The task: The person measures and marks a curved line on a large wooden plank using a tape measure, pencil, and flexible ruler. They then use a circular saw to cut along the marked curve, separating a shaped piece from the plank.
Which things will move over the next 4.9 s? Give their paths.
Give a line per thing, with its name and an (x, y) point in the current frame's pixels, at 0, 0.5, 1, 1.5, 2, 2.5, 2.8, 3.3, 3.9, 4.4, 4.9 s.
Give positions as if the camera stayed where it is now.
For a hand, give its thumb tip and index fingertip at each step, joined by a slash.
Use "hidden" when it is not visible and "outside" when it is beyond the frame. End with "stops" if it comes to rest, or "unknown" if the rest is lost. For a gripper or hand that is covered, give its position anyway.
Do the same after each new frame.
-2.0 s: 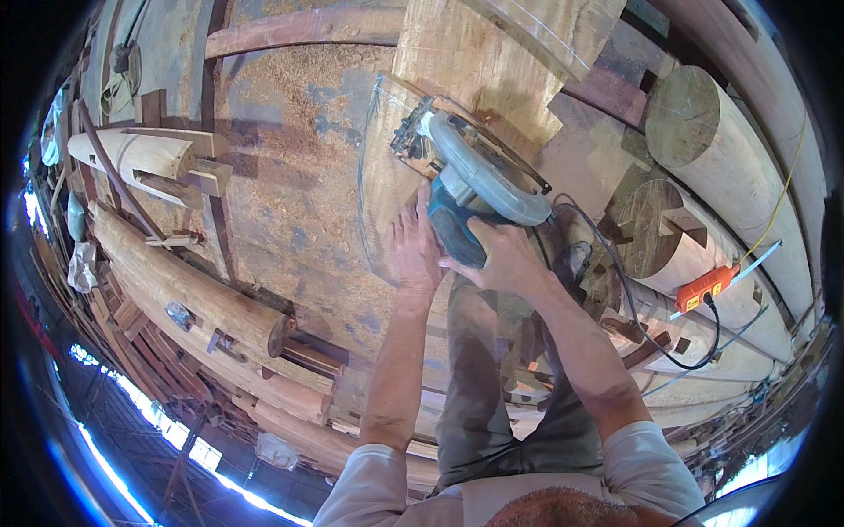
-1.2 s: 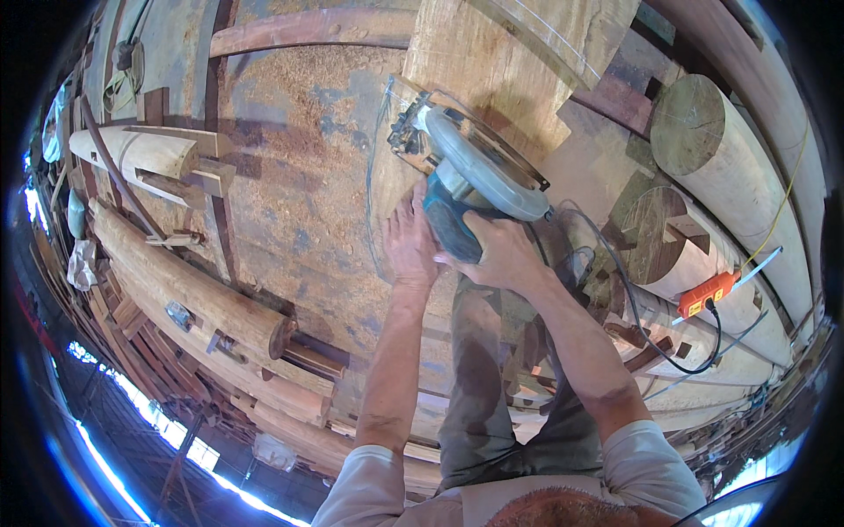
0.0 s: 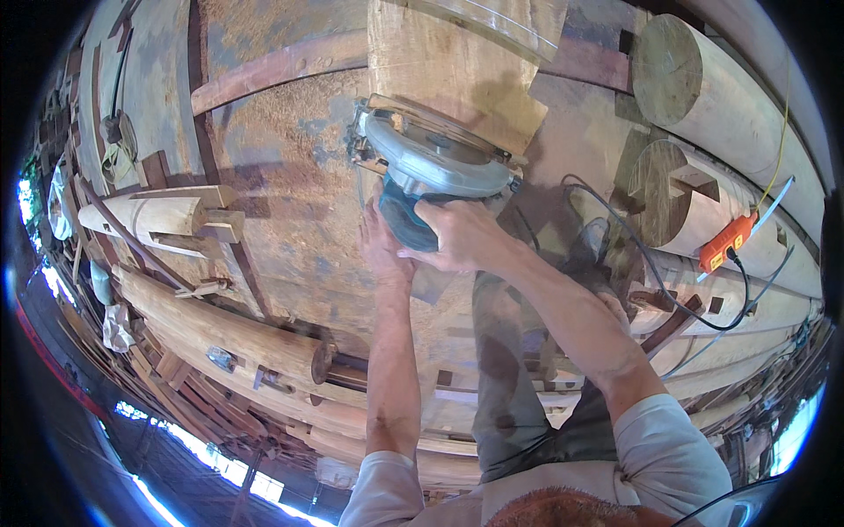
blue and silver circular saw: (429, 169) (414, 163) (403, 161) (394, 159) (386, 153) (361, 141) (366, 144) (575, 305) (667, 450) (543, 505) (465, 444)
left hand: (416, 219)/(378, 182) (405, 218)/(367, 182) (392, 212)/(357, 181) (389, 211)/(349, 180) (380, 207)/(342, 180) (359, 193)/(328, 165) (361, 201)/(315, 174) (455, 417)/(445, 404) (420, 416)/(422, 405) (325, 400)/(329, 396) (213, 312)/(219, 300)
right hand: (405, 253)/(426, 222) (392, 250)/(413, 218) (379, 246)/(397, 214) (368, 241)/(386, 210) (361, 233)/(377, 204) (336, 220)/(354, 189) (346, 230)/(353, 196) (559, 375)/(595, 322) (658, 475)/(675, 454) (552, 523)/(569, 511) (483, 456)/(495, 452)

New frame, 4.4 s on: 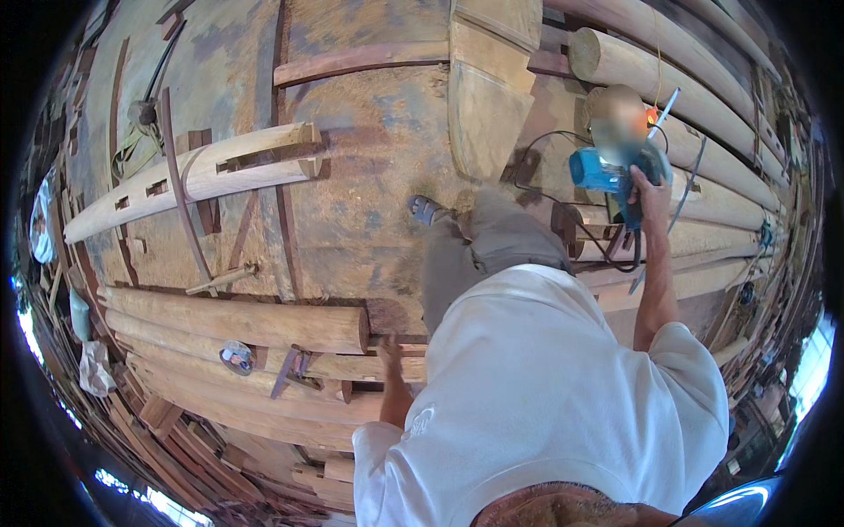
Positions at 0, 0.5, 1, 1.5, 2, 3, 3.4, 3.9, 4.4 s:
blue and silver circular saw: (622, 169) (564, 198) (524, 161) (452, 158) (441, 61) (310, 181) (311, 208) (436, 67) outside
black power cord: (554, 134) (554, 134) (554, 134) (554, 134) (554, 134) (554, 134) (443, 140) outside outside
left hand: (394, 327)/(395, 329) (319, 193)/(318, 193) (287, 130)/(287, 137) (253, 34)/(251, 41) outside (418, 119)/(400, 121) (554, 122)/(535, 109) outside outside
right hand: (633, 166)/(636, 169) (578, 188)/(582, 192) (547, 160)/(542, 175) (449, 157)/(449, 169) (417, 47)/(431, 67) (244, 196)/(267, 197) (287, 230)/(288, 228) (425, 75)/(419, 79) outside

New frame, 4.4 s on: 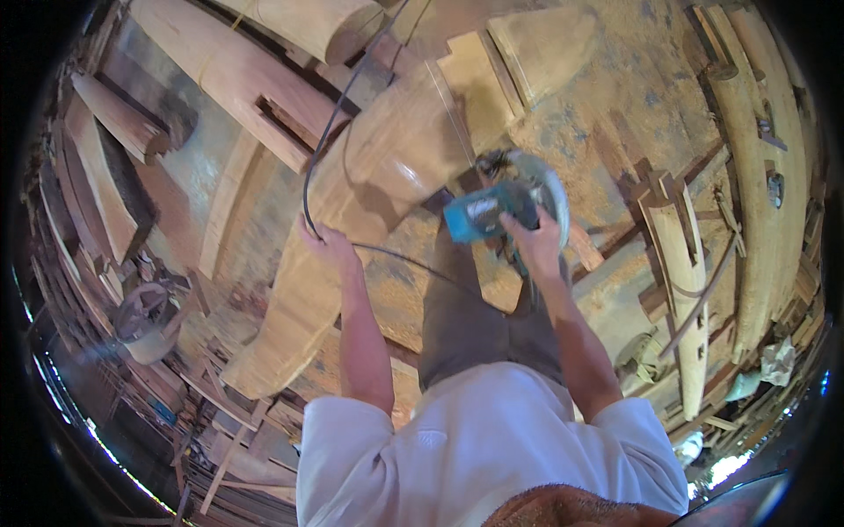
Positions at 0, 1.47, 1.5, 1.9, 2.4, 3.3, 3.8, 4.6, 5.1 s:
blue and silver circular saw: (512, 206) (455, 237) (453, 237) (442, 228) (455, 221) (475, 226) (465, 200) (456, 197) (456, 194)
black power cord: (323, 237) (168, 207) (169, 214) (236, 216) (286, 166) stops
left hand: (321, 224)/(310, 214) (174, 180)/(157, 172) (166, 193)/(151, 186) (238, 205)/(231, 202) (374, 214)/(368, 196) (433, 244)/(446, 221) (435, 222)/(437, 190) (424, 215)/(423, 185) (421, 210)/(423, 183)
right hand: (503, 219)/(513, 208) (441, 251)/(452, 244) (440, 250)/(450, 243) (433, 246)/(443, 240) (436, 253)/(453, 235) (449, 264)/(465, 243) (442, 234)/(453, 217) (426, 228)/(442, 220) (428, 226)/(444, 218)

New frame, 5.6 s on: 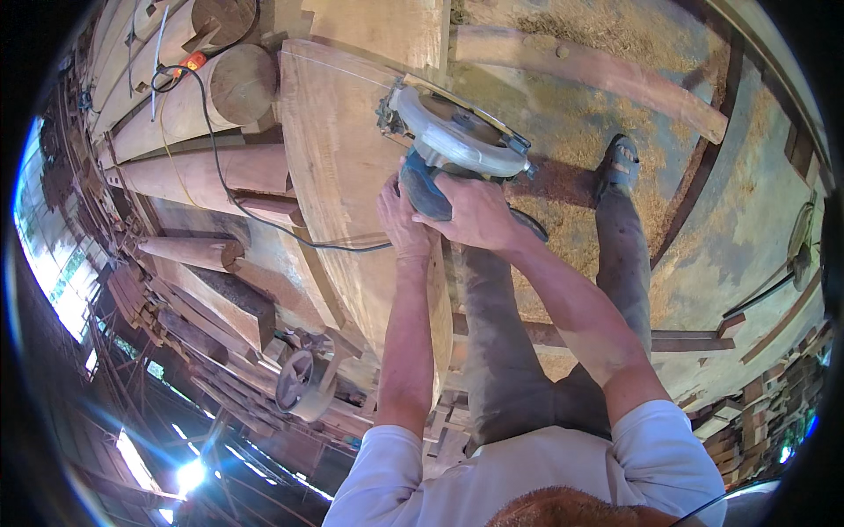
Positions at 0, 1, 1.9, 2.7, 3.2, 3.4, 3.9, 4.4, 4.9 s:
blue and silver circular saw: (451, 145) (446, 140) (442, 141) (439, 137) (435, 136) (433, 135) (428, 131) (422, 130) (418, 127)
left hand: (434, 195)/(402, 160) (433, 192)/(399, 157) (437, 193)/(400, 157) (432, 191)/(401, 155) (435, 191)/(401, 154) (435, 191)/(399, 153) (428, 187)/(394, 150) (423, 183)/(389, 147) (421, 183)/(384, 146)
right hand: (417, 219)/(445, 195) (415, 217)/(443, 190) (424, 217)/(446, 189) (421, 217)/(441, 186) (419, 216)/(436, 183) (418, 215)/(436, 184) (414, 212)/(432, 182) (408, 208)/(428, 180) (400, 205)/(420, 176)

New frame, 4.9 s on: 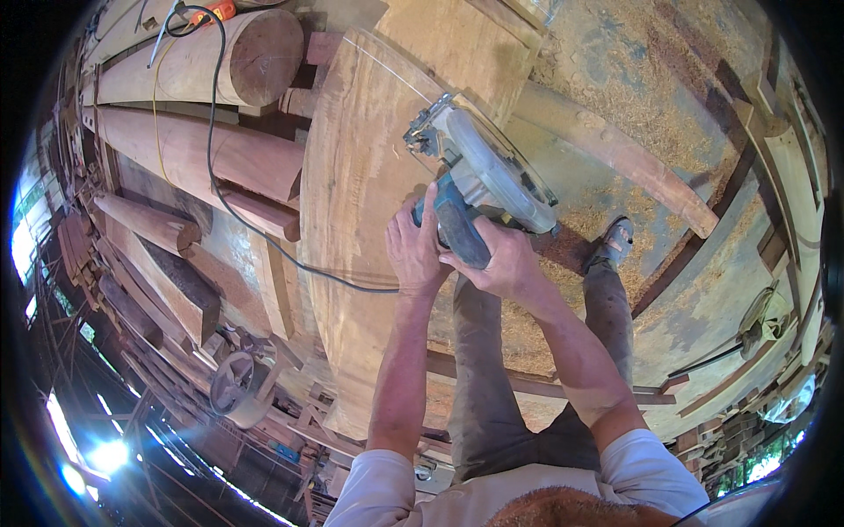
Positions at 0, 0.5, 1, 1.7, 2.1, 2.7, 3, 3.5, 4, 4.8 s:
blue and silver circular saw: (476, 177) (471, 173) (465, 168) (457, 159) (452, 153) (443, 143) (438, 137) (427, 128) (421, 120) (410, 111)
left hand: (453, 231)/(432, 184) (447, 224)/(427, 179) (444, 221)/(423, 176) (436, 212)/(415, 167) (429, 206)/(411, 160) (424, 199)/(401, 153) (417, 195)/(398, 146) (398, 188)/(388, 138) (398, 183)/(382, 132) (385, 171)/(371, 123)
right hand: (445, 259)/(469, 231) (440, 254)/(466, 229) (436, 251)/(459, 224) (427, 243)/(452, 217) (425, 236)/(444, 207) (412, 230)/(437, 195) (409, 223)/(434, 189) (404, 210)/(424, 182) (400, 205)/(415, 173) (384, 194)/(403, 164)

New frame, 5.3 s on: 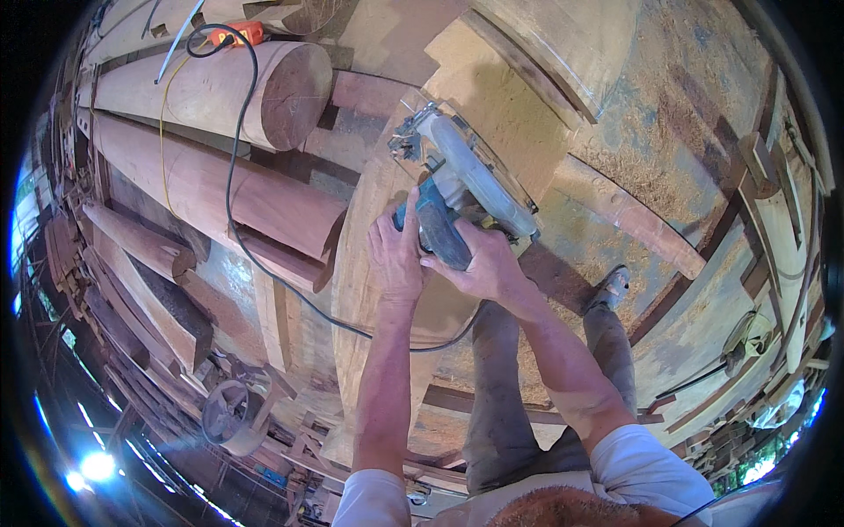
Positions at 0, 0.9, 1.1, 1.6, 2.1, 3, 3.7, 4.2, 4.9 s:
blue and silver circular saw: (458, 180) (449, 171) (447, 171) (443, 171) (434, 166) (424, 155) (415, 139) (412, 119) (767, 403)
left hand: (423, 233)/(414, 188) (414, 223)/(400, 176) (413, 222)/(396, 176) (409, 217)/(390, 186) (402, 211)/(379, 184) (397, 205)/(368, 169) (391, 190)/(362, 156) (411, 300)/(362, 283) (542, 330)/(510, 313)
right hand: (425, 263)/(450, 234) (411, 250)/(443, 227) (405, 246)/(433, 221) (399, 241)/(422, 217) (395, 234)/(416, 210) (387, 221)/(402, 194) (368, 205)/(391, 184) (364, 199)/(392, 159) (747, 449)/(758, 415)

